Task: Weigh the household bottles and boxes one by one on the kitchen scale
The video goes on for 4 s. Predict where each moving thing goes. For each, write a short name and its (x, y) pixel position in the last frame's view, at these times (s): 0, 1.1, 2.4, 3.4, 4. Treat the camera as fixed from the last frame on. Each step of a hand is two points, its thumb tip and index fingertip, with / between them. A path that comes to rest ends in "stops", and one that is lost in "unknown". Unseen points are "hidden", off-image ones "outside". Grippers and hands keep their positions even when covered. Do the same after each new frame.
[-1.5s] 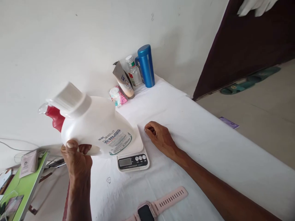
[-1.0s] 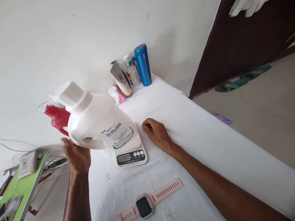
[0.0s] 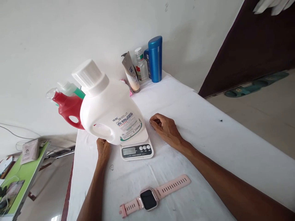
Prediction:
white detergent bottle: (111, 110) (113, 115) hidden (144, 68) (144, 68)
red detergent bottle: (70, 109) (70, 109) (70, 109) (75, 116) (70, 145)
left hand: (111, 138)/(109, 144) (85, 125)/(95, 132) unknown

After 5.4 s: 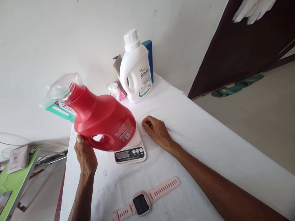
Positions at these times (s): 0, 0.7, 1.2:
left hand: (78, 137)/(94, 135) (82, 141)/(98, 146) (84, 149)/(96, 143)
right hand: (144, 124)/(143, 127) (157, 139)/(154, 138) (171, 165)/(173, 141)

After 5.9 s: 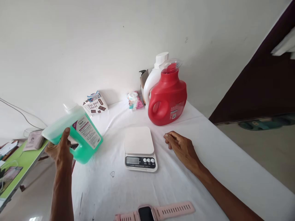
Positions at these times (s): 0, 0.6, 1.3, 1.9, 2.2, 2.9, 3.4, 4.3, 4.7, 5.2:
translucent bottle of green liquid: (76, 135) (103, 128) (129, 115) (128, 116) (128, 116) (129, 115) (130, 115) (125, 96) (130, 100) (130, 99)
left hand: (71, 129)/(66, 143) (86, 128)/(81, 142) (114, 117)/(110, 129) (112, 137)/(108, 129) (98, 135)/(92, 131) unknown

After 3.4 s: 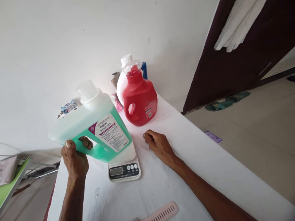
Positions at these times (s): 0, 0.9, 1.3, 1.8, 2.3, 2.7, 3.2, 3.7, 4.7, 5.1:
translucent bottle of green liquid: (94, 129) (93, 105) (104, 107) stops
small blue and white soap box: (68, 107) (68, 107) (68, 107) (68, 107) (74, 104) (74, 119) (125, 144) stops
left hand: (70, 138)/(80, 148) (73, 102)/(76, 114) (88, 100)/(90, 111) (77, 107)/(63, 102) (80, 103)/(72, 103) (82, 119)/(74, 115) (133, 153)/(124, 134) (92, 146)/(92, 145) (98, 147)/(95, 145) (128, 155)/(115, 132)

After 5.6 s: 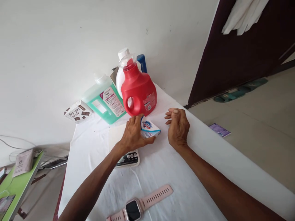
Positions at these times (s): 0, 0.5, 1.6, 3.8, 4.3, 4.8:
small blue and white soap box: (149, 128) (155, 125) stops
white Super Meal box: (79, 112) (79, 112) (81, 114) (115, 132) (115, 132) (112, 134)
left hand: (152, 138)/(145, 115) (107, 111)/(104, 110) (84, 119)/(76, 112) outside (89, 183)/(81, 190) (102, 142)/(95, 127)
right hand: (175, 109)/(166, 112) (164, 112)/(160, 114) (163, 111)/(159, 116) unknown

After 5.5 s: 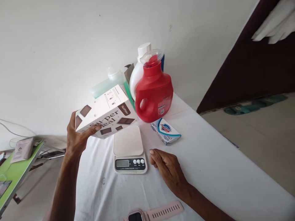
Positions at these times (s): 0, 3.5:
translucent bottle of green liquid: (112, 83) (96, 135)
white Super Meal box: (106, 113) (193, 175)
left hand: (101, 126)/(88, 109) (90, 145)/(98, 134)
right hand: (151, 149)/(157, 167) outside

